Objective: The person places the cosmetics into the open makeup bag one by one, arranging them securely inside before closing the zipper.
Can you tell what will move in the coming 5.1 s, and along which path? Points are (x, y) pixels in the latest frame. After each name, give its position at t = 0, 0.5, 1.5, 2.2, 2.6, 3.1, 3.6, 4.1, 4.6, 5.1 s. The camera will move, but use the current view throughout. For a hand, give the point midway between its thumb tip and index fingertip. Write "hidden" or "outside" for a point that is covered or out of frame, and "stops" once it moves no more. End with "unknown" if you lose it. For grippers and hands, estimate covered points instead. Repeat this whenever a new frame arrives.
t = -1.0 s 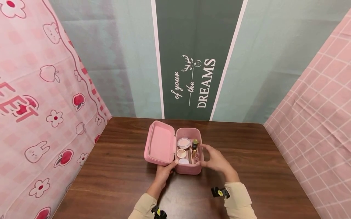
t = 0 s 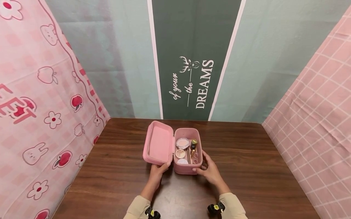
left hand: (171, 161) (156, 159) (169, 157) (173, 156) (175, 154) (181, 154) (187, 158) (188, 161) (176, 155) (173, 156)

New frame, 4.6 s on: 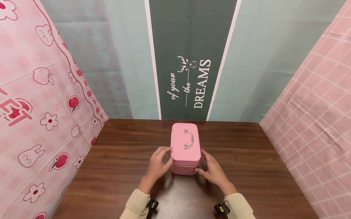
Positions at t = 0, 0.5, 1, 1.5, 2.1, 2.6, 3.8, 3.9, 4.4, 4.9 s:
left hand: (175, 154) (171, 156) (172, 157) (172, 157) (171, 160) (170, 165) (165, 163) stops
right hand: (203, 162) (200, 159) (195, 159) (194, 159) (193, 159) (191, 159) (192, 157) (192, 155) (189, 155) (187, 155)

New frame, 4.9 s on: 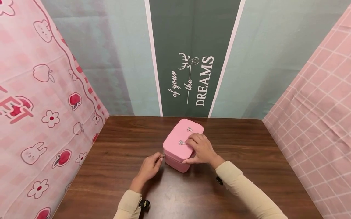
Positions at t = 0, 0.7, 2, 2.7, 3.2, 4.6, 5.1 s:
right hand: (188, 154) (184, 155) (197, 145) (194, 148) (192, 152) (191, 143) (191, 143)

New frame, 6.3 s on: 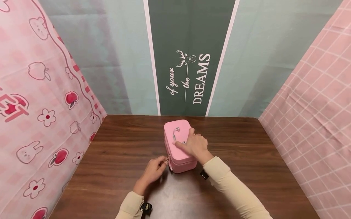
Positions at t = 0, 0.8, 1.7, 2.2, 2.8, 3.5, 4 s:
left hand: (169, 165) (169, 165) (166, 162) (161, 161) (164, 160) stops
right hand: (187, 138) (182, 131) (183, 126) (192, 126) (200, 133) (199, 130) (194, 130)

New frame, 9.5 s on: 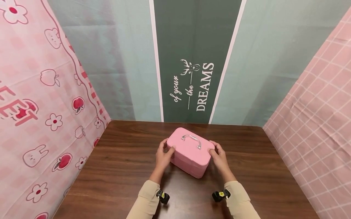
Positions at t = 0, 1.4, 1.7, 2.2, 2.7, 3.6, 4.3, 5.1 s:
left hand: (175, 143) (180, 145) (181, 155) (183, 158) (180, 155) (175, 151) (178, 161) (174, 152)
right hand: (214, 147) (208, 152) (205, 140) (204, 136) (209, 140) (215, 146) (210, 141) (215, 147)

